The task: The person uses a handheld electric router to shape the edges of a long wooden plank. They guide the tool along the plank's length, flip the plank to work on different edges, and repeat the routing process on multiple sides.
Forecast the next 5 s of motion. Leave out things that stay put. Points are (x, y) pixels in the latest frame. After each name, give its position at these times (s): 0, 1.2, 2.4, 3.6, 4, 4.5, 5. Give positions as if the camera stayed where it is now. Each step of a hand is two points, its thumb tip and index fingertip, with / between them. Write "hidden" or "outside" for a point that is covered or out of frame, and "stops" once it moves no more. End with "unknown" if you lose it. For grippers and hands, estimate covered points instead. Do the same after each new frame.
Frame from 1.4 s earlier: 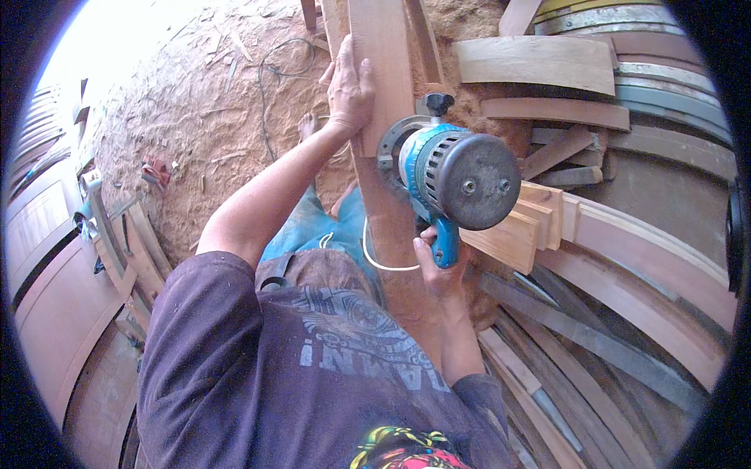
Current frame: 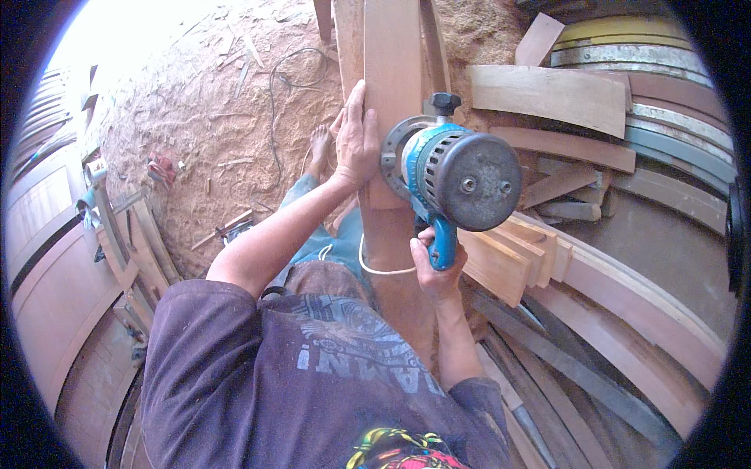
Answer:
blue electric router: (446, 174) (451, 108) (455, 65) outside outside outside outside
left hand: (372, 113)/(360, 84) outside outside (376, 3)/outside (378, 8)/outside stops
right hand: (413, 240)/(420, 237) (419, 177)/(427, 175) (422, 119)/(429, 115) (423, 44)/(431, 38) (424, 16)/(430, 11) outside outside

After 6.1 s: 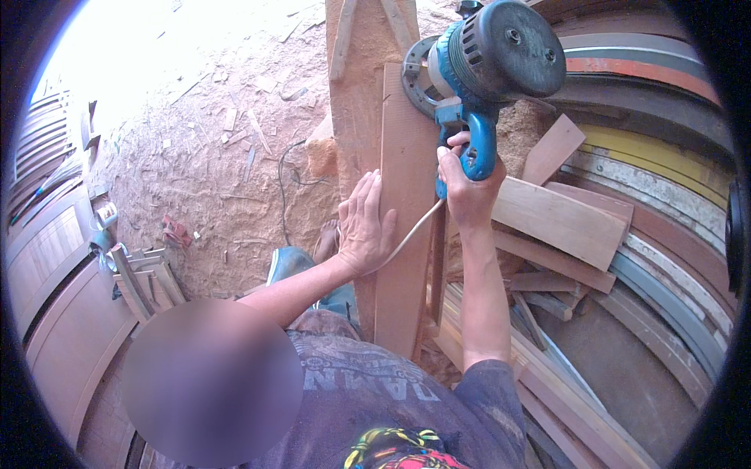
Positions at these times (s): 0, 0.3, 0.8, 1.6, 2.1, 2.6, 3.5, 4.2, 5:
blue electric router: (481, 63) (479, 41) (513, 123) (429, 413) (426, 399) (427, 405) (428, 408) (425, 406) (420, 411)
long wooden plank: (408, 211) (408, 211) (408, 211) (400, 221) (370, 194) (362, 208) (370, 201) (363, 210) (411, 225)
left hand: (390, 216)/(375, 175) (389, 214)/(376, 175) (398, 204)/(383, 168) (410, 337)/(422, 328) (359, 295)/(353, 276) (338, 297)/(366, 287) (344, 297)/(353, 290) (382, 288)/(349, 256) (377, 246)/(437, 223)
right hand: (444, 151)/(450, 142) (446, 127)/(452, 118) (481, 190)/(491, 178) (398, 436)/(407, 429) (401, 428)/(406, 421) (407, 431)/(412, 425) (408, 432)/(413, 427) (400, 432)/(407, 425) (390, 434)/(397, 429)

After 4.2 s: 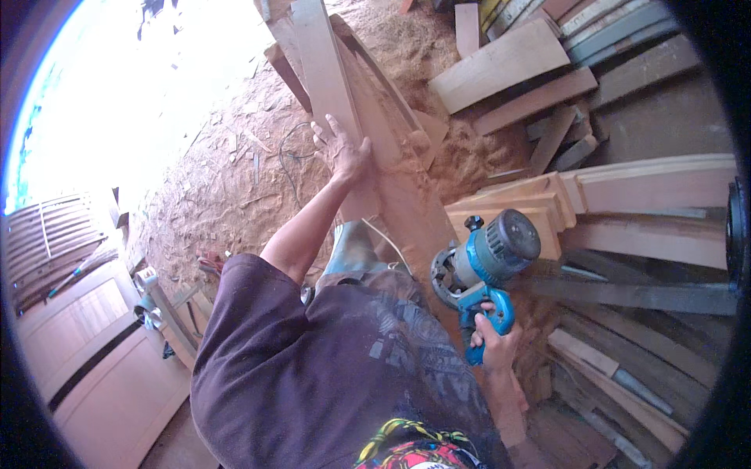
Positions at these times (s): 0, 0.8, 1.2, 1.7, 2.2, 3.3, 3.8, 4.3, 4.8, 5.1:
blue electric router: (487, 254) (487, 270) (487, 273) (480, 273) (472, 276) (435, 44) outside outside stops
long wooden plank: (331, 100) (382, 109) (378, 115) (358, 96) (358, 93) (370, 95) stops
left hand: (368, 141)/(324, 117) (351, 115)/(384, 75) (356, 120)/(403, 104) (341, 91)/(380, 75) (394, 119)/(359, 85) (329, 37)/(304, 31) (332, 41)/(307, 32) (330, 39)/(305, 30) (330, 36)/(304, 29) (324, 10)/(296, 19)
right hand: (477, 317)/(483, 306) (464, 323)/(472, 315) (462, 325)/(470, 319) (453, 328)/(463, 320) (455, 335)/(464, 323) (435, 91)/(442, 87) outside (333, 5)/(335, 4) (336, 10)/(337, 9) (336, 13)/(337, 10)

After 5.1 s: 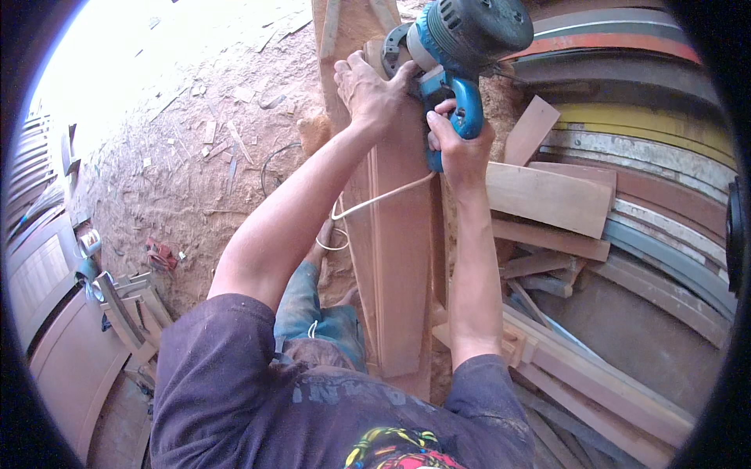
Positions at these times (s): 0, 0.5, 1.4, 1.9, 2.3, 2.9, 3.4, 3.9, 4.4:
blue electric router: (455, 35) (461, 55) (464, 145) (462, 212) (454, 258) (444, 324) (441, 356) stops
left hand: (409, 69)/(358, 53) (409, 84)/(358, 62) (415, 167)/(359, 129) (415, 224)/(363, 183) (413, 266)/(363, 226) (407, 323)/(370, 295) (404, 358)/(373, 332) (393, 282)/(369, 254) (392, 288)/(371, 262)
right hand: (432, 114)/(436, 111) (432, 135)/(436, 132) (433, 221)/(437, 219) (431, 275)/(435, 274) (426, 308)/(429, 309) (420, 357)/(422, 357) (417, 387)/(420, 387) stops

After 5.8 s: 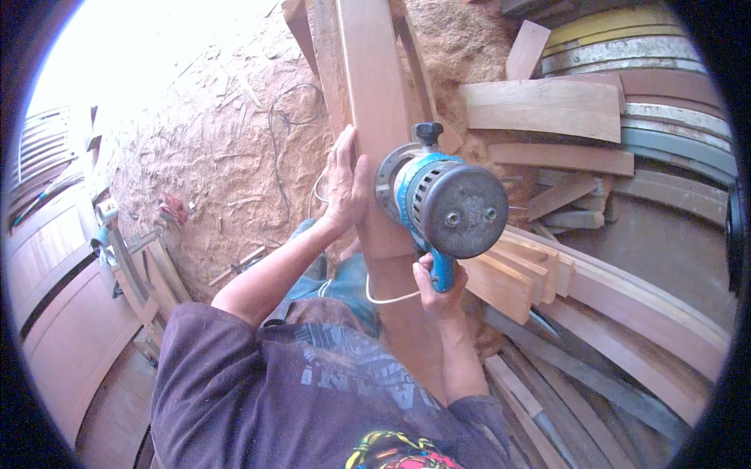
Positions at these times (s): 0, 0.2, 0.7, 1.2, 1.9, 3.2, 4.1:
blue electric router: (440, 199) (439, 194) (438, 170) (436, 140) (435, 72) outside outside
left hand: (363, 157)/(347, 127) (341, 97)/(327, 77) (347, 13)/(332, 0) (350, 24)/(332, 9) (351, 32)/(336, 15) (355, 46)/(338, 22) (356, 34)/(338, 13)
right hand: (416, 265)/(422, 264) (411, 260)/(421, 257) (411, 234)/(423, 231) (416, 204)/(419, 201) (409, 133)/(416, 131) (396, 28)/(400, 25) outside

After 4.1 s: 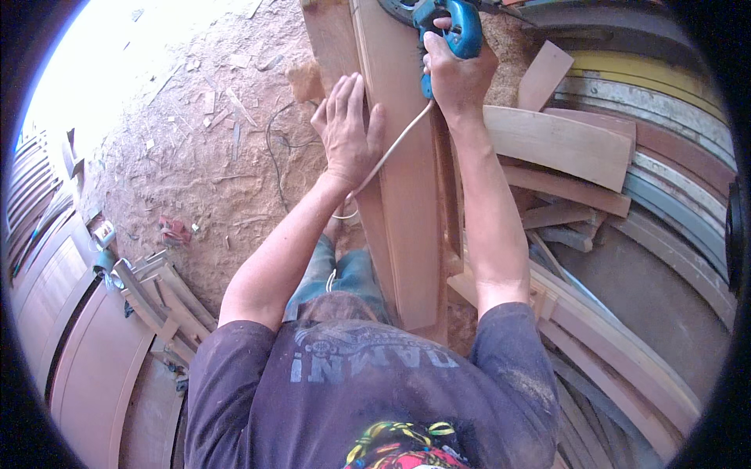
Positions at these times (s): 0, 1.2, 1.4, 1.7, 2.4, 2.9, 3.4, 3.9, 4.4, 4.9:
blue electric router: (437, 14) (450, 307) (451, 302) (451, 295) (457, 215) (458, 122) (450, 17) outside (507, 116) (480, 350)
left hand: (381, 110)/(359, 77) (392, 188)/(360, 157) (392, 189)/(361, 158) (392, 195)/(363, 165) (373, 85)/(347, 57) (374, 101)/(353, 71) (378, 115)/(355, 81) (378, 114)/(356, 80) (388, 109)/(366, 76) (397, 108)/(361, 70)
right hand: (432, 37)/(436, 30) (427, 346)/(431, 348) (428, 341)/(430, 343) (429, 335)/(433, 337) (431, 276)/(436, 276) (432, 203)/(437, 199) (427, 101)/(433, 98) (423, 38)/(426, 30) (491, 168)/(498, 159) (454, 374)/(462, 368)

